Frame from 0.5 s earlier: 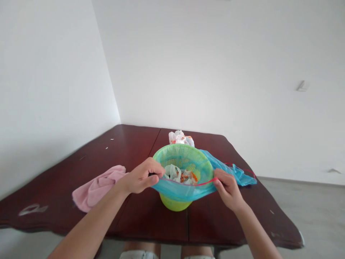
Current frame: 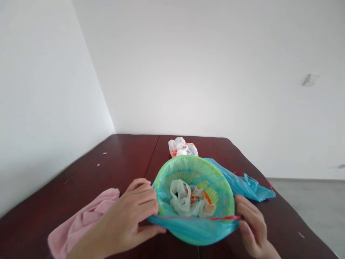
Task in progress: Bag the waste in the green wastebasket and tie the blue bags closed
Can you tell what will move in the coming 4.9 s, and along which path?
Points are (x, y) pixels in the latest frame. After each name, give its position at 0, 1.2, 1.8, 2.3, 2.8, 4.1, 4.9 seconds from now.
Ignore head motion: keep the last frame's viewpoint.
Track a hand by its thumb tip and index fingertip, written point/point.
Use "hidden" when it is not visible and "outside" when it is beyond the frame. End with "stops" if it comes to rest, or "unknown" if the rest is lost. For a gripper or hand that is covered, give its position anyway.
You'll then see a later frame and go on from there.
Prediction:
blue drawstring trash bag: (193, 205) (193, 178) (196, 180) (194, 171) (194, 173) (199, 177) (214, 169)
green mesh wastebasket: (193, 200) (188, 182) (194, 191) (193, 185) (194, 189) stops
left hand: (164, 227)/(153, 220) (166, 157)/(165, 153) (175, 164)/(177, 160) (181, 153)/(178, 151) (178, 153)/(173, 151) (190, 151)/(186, 155) (202, 172)/(198, 156)

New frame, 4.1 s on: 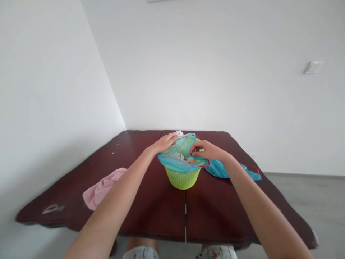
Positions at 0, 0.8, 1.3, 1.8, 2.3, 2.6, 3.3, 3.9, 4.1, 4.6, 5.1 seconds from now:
blue drawstring trash bag: (182, 154) (188, 147) (183, 145) (181, 154) (177, 155) (177, 148) (167, 136) (183, 133) (183, 137) (180, 135) (182, 142)
left hand: (179, 138)/(177, 141) (181, 148)/(180, 137) (158, 146)/(159, 150) (162, 141)/(155, 141) (161, 157)/(174, 152) (157, 134)/(162, 140) (121, 109)/(141, 117) (129, 118)/(163, 114) (123, 118)/(165, 117) (123, 115)/(162, 122) (145, 120)/(152, 130)
right hand: (192, 155)/(190, 155) (200, 129)/(201, 125) (202, 134)/(199, 130) (191, 145)/(193, 143) (189, 155)/(177, 151) (197, 153)/(192, 152) (206, 130)/(204, 132) (241, 117)/(215, 122) (241, 118)/(213, 125) (240, 119)/(205, 121) (229, 116)/(213, 126)

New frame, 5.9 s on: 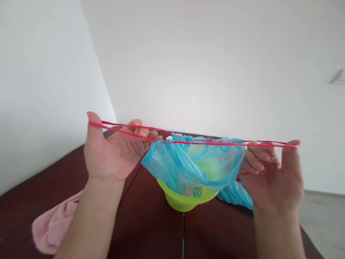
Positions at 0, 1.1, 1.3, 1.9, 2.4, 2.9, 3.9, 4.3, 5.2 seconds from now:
blue drawstring trash bag: (193, 164) (196, 185) (205, 175) (197, 198) (200, 199) (186, 203) (206, 181) (205, 173) (196, 174)
left hand: (86, 107)/(137, 122) (157, 148)/(182, 139) (218, 232)/(209, 161) (196, 162)/(196, 191) (184, 149)/(203, 161) (164, 133)/(196, 167) unknown
right hand: (309, 139)/(270, 151) (239, 164)/(262, 136) (198, 199)/(183, 169) (216, 179)/(217, 167) (217, 176)/(220, 175) (199, 193)/(196, 196) (224, 152)/(216, 160) (237, 136)/(227, 144) (204, 158)/(207, 164)

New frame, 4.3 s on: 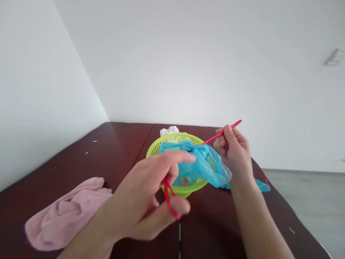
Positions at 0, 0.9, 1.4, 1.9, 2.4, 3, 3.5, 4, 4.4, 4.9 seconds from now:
blue drawstring trash bag: (195, 163) (185, 166) (218, 97) (212, 123) (208, 140) stops
blue drawstring trash bag: (260, 186) (260, 186) (260, 186) (260, 186) (221, 191) hidden hidden hidden hidden hidden
green mesh wastebasket: (179, 165) (179, 165) (172, 172) (171, 181) stops
left hand: (194, 197)/(194, 159) (156, 168)/(164, 153) (147, 187)/(147, 186) (147, 189)/(159, 177) (154, 186)/(166, 177) outside/(223, 257) outside outside outside unknown
right hand: (226, 123)/(217, 133) (195, 148)/(198, 154) (236, 83)/(249, 67) unknown

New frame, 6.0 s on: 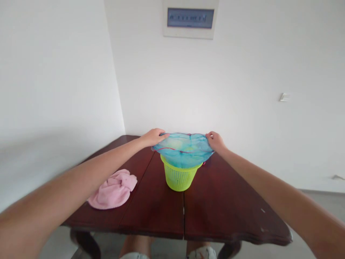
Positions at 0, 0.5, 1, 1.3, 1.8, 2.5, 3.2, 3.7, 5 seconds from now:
blue drawstring trash bag: (183, 149) (181, 155) (181, 156) (181, 157) (181, 158) (180, 163) (180, 165) stops
left hand: (172, 137)/(163, 141) (170, 143)/(166, 148) (171, 149)/(166, 153) (167, 165)/(162, 164) (174, 171)/(169, 161) (150, 189)/(157, 176) unknown

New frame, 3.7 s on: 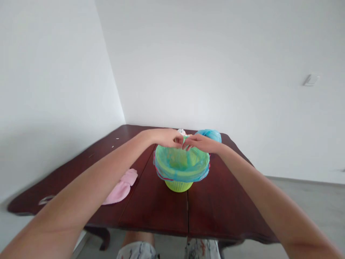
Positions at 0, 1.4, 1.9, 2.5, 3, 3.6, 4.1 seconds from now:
blue drawstring trash bag: (181, 162) (181, 162) (181, 162) (181, 162) (181, 162) (184, 159) (198, 164)
crumpled white and orange plastic bag: (182, 132) hidden (196, 136) (186, 159) (185, 160) stops
green mesh wastebasket: (181, 166) (181, 166) (181, 166) (181, 166) (181, 166) (181, 166) (195, 169)
right hand: (185, 139)/(186, 143) (211, 165)/(208, 171) (189, 158)/(203, 119) (181, 166)/(181, 153) (216, 164)/(211, 162) (208, 175)/(205, 175) (203, 178)/(202, 179)

